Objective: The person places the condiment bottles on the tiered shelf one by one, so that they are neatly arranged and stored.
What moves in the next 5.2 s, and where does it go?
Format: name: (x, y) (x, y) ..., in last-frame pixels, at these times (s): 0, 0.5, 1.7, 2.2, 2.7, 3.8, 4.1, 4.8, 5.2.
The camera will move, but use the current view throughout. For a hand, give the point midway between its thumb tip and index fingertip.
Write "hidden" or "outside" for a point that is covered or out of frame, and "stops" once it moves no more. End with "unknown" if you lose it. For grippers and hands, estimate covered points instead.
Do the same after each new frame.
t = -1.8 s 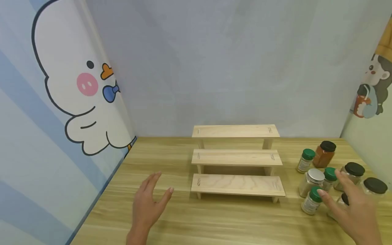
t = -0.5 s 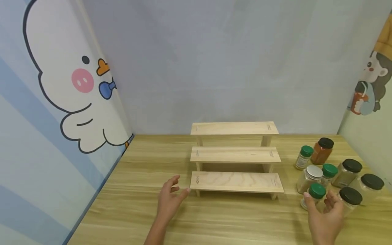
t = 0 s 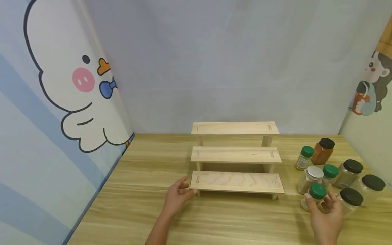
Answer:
small green-capped spice bottle: (313, 197) (313, 196) (302, 185) (283, 175) (270, 161) (234, 139) (226, 133) (217, 121) (212, 119)
right hand: (309, 188) (305, 188) (296, 177) (277, 167) (266, 155) (230, 131) (223, 127) (214, 116) (209, 114)

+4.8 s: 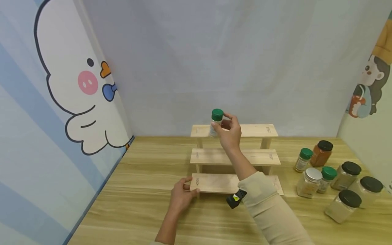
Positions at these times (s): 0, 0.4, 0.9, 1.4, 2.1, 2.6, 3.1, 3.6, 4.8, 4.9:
small green-capped spice bottle: (216, 122) (212, 121) (208, 120) stops
right hand: (214, 118) (209, 116) (206, 116) (211, 122) (223, 132) (235, 141) (247, 148) (259, 156) (301, 169) (306, 172)

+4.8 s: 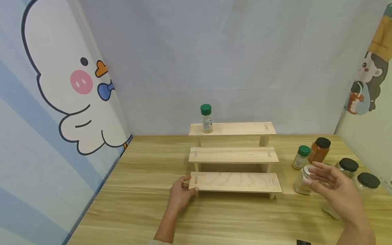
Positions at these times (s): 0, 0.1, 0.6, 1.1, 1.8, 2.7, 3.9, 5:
black-lidded jar of pale powder: (333, 208) (333, 208) (333, 208) (333, 208) (333, 208) hidden (323, 189) (284, 163)
right hand: (299, 168) (305, 170) (329, 176) (342, 180) (340, 187) unknown

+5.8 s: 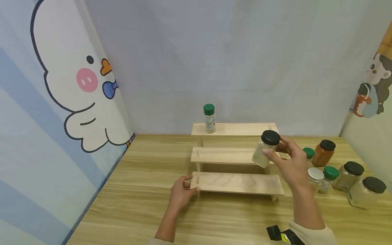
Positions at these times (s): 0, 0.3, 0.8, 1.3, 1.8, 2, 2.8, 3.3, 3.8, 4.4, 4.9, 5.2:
black-lidded jar of pale powder: (266, 148) (257, 143) (246, 129) (236, 121) (234, 117) stops
right hand: (263, 142) (255, 136) (243, 124) (235, 115) (232, 111) (231, 110) (230, 111) (243, 126) (255, 139) (274, 147) (290, 155) (295, 159)

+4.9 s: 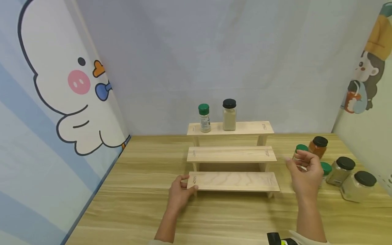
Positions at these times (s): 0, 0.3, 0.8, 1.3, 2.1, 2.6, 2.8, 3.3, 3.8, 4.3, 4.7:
silver-lidded glass spice jar: (303, 179) (303, 179) (303, 179) (303, 179) (303, 178) (305, 178) (304, 176) (297, 160) (285, 140) (271, 125) (263, 115)
right hand: (284, 153) (290, 157) (304, 163) (303, 171) (300, 172) (302, 172) (302, 169) (295, 156) (284, 137) (269, 119) (261, 110)

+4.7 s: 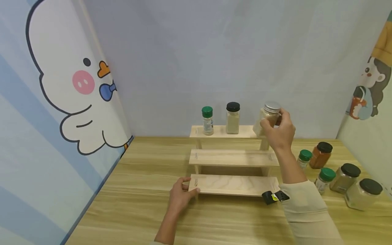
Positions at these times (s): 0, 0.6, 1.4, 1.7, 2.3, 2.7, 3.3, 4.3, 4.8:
right hand: (264, 114) (257, 112) (255, 114) (255, 114) (266, 124) (286, 139) (295, 159) (321, 170) (319, 171)

